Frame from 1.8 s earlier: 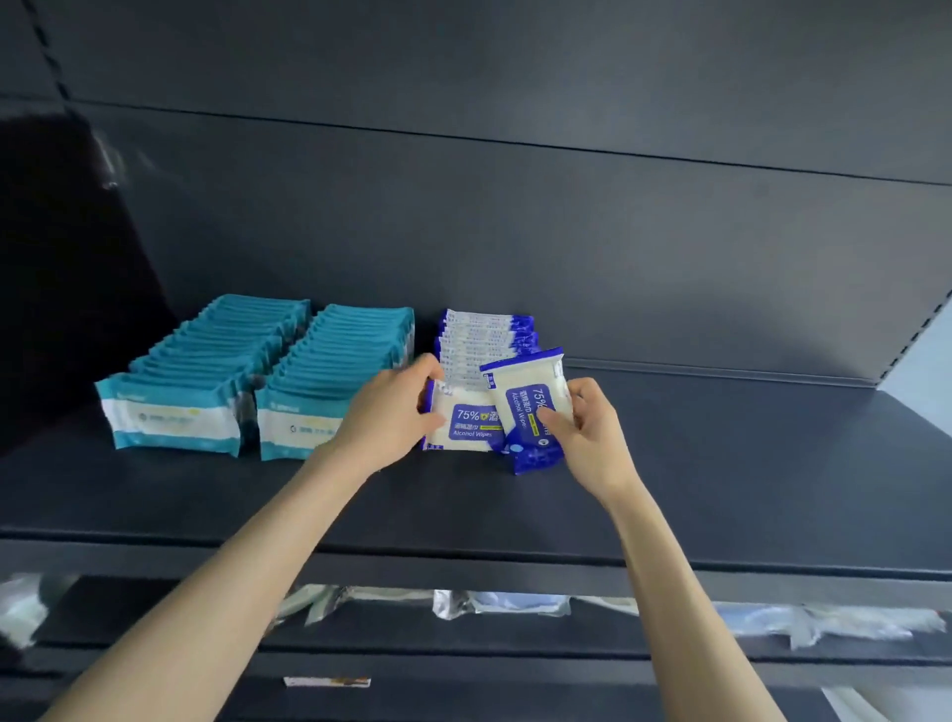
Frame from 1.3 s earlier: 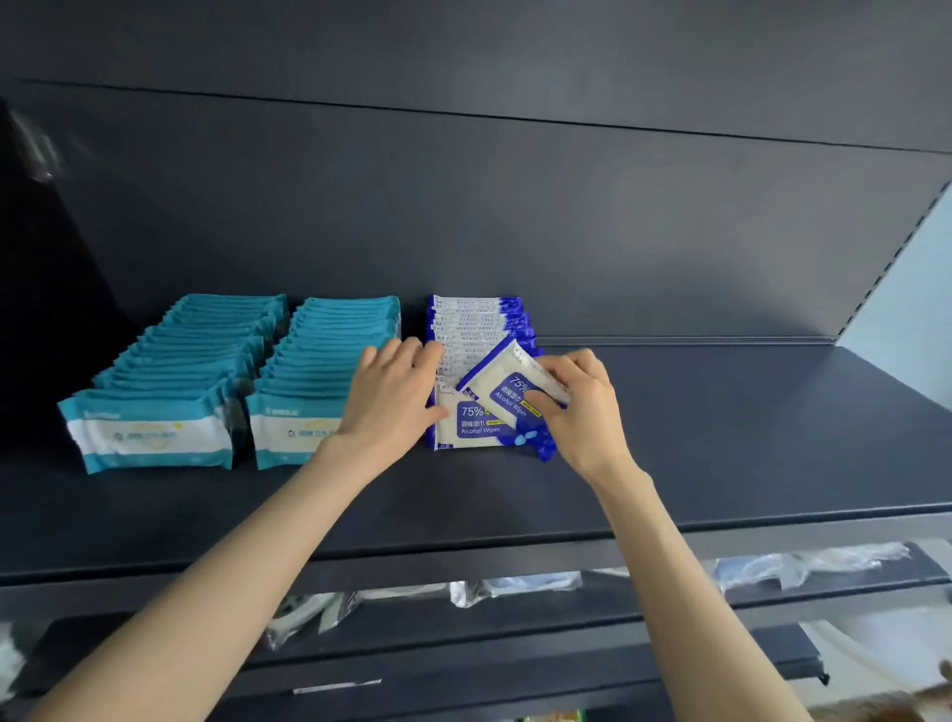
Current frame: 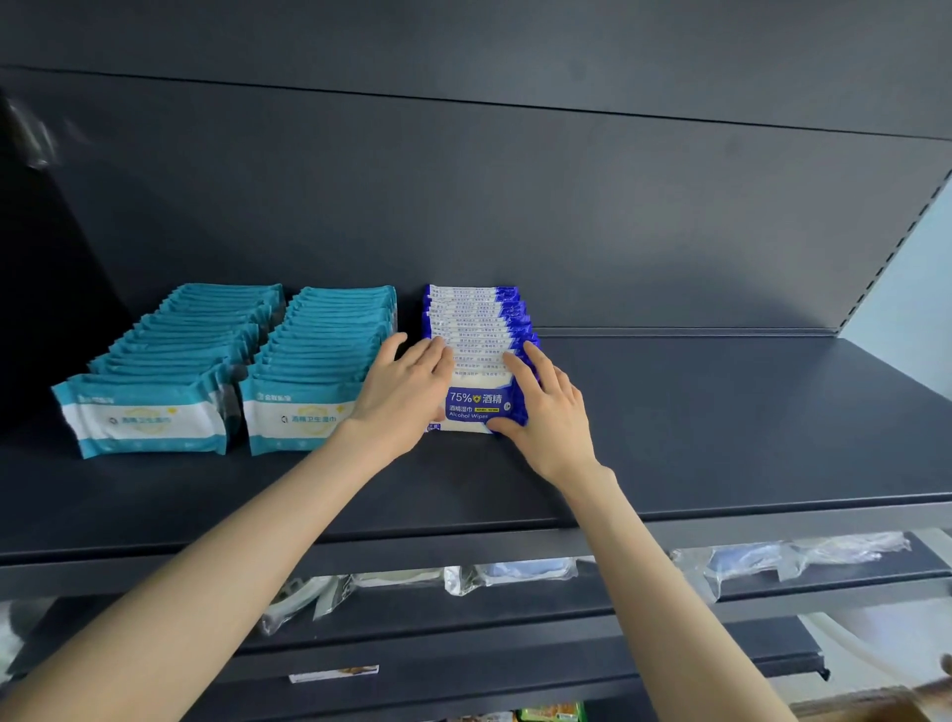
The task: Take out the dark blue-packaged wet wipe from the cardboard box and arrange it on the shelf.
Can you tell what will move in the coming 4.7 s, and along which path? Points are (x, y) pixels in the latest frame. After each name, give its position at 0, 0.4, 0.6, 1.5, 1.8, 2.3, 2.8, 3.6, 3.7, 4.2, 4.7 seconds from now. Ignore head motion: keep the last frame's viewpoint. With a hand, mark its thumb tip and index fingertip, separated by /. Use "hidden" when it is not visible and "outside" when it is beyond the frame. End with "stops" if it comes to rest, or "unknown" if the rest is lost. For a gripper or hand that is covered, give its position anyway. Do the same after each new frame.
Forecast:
left hand: (447, 399)/(450, 331) (446, 404)/(450, 333) (444, 401)/(452, 334) outside/(919, 686) outside unknown
right hand: (490, 413)/(509, 349) (488, 417)/(508, 351) (487, 421)/(509, 353) outside unknown

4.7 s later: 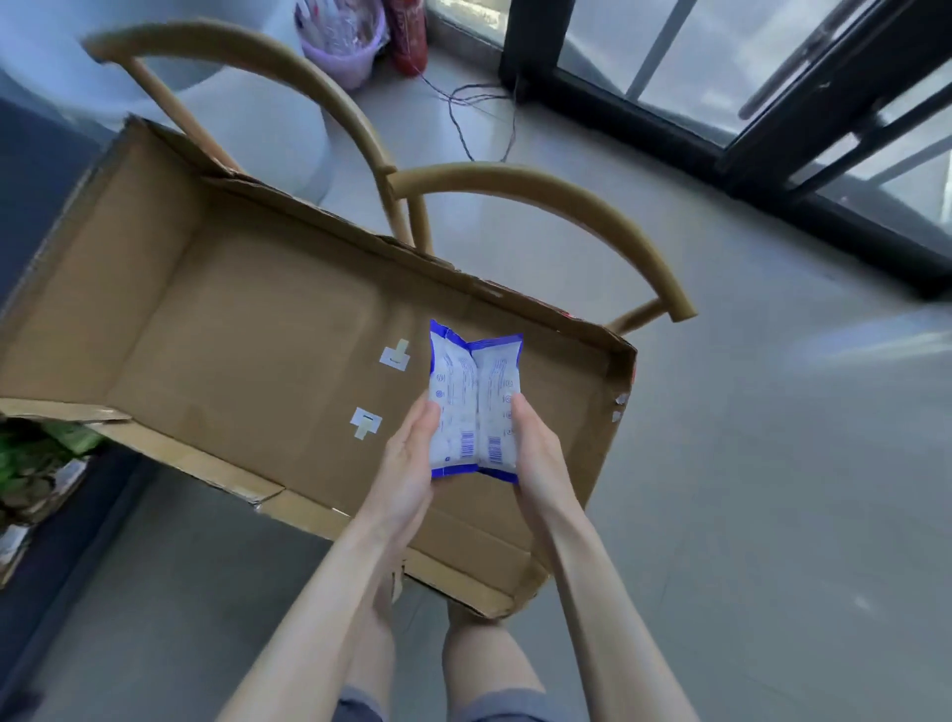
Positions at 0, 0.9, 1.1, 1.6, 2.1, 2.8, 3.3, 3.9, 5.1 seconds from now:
dark blue and white wet wipe pack: (498, 408) outside hidden hidden hidden hidden hidden hidden hidden

